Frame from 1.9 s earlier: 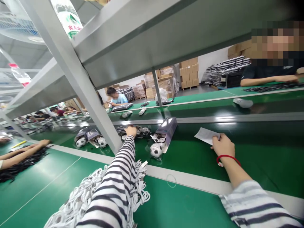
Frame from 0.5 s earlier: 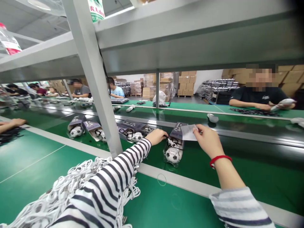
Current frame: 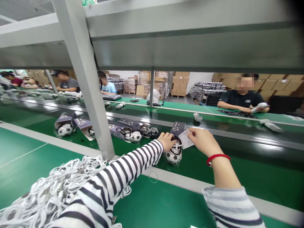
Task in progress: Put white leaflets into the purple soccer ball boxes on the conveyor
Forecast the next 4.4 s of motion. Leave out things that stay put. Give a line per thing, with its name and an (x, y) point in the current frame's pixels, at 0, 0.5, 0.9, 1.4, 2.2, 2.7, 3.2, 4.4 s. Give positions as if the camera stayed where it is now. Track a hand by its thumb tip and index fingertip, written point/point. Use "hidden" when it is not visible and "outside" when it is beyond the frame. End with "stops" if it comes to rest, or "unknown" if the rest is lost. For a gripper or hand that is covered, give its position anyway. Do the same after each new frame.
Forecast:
white leaflet: (186, 139) (179, 147) hidden hidden hidden hidden hidden hidden
purple soccer ball box: (177, 132) (178, 133) (184, 134) (190, 134) (197, 150) stops
bagged soccer ball device: (174, 156) (174, 156) (174, 156) (186, 156) hidden hidden hidden hidden
left hand: (170, 147)/(176, 142) (169, 143)/(178, 137) (176, 144)/(182, 135) (191, 142)/(196, 137) outside outside (200, 200)/(202, 206) (202, 144)/(205, 142)
right hand: (190, 134)/(187, 135) (183, 149)/(181, 151) (185, 144)/(186, 144) (205, 164)/(200, 139) outside outside outside/(209, 216) unknown

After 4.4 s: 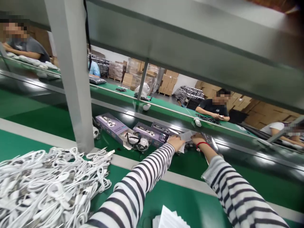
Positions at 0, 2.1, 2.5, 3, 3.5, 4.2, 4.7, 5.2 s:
coiled white USB cable: hidden hidden hidden outside (165, 144) (198, 147) hidden hidden
white leaflet: hidden outside outside (183, 225) outside (215, 168) (193, 148) (214, 147)
purple soccer ball box: (27, 104) (27, 104) (27, 104) (27, 104) (27, 104) (27, 104) (143, 132) (150, 134)
left hand: (182, 143)/(184, 141) (172, 141)/(174, 137) outside outside (171, 145)/(166, 154) (197, 149)/(192, 146) (162, 148)/(162, 147) (171, 146)/(171, 145)

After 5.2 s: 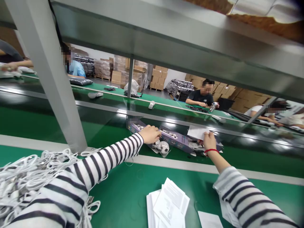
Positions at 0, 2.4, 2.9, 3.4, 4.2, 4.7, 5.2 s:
white leaflet: (198, 132) (230, 148) (228, 148) hidden hidden hidden hidden
white leaflet: hidden hidden hidden hidden (241, 175) (217, 148) hidden
purple soccer ball box: (138, 127) (169, 130) (174, 132) (180, 133) (195, 139) (202, 141) (206, 140)
left hand: (159, 137)/(160, 135) (190, 140)/(191, 137) (196, 140)/(196, 136) (203, 143)/(203, 138) (181, 191)/(181, 188) (187, 136)/(185, 126) (188, 140)/(190, 129)
right hand: (201, 133)/(199, 133) (236, 146)/(234, 145) (239, 142)/(241, 148) unknown

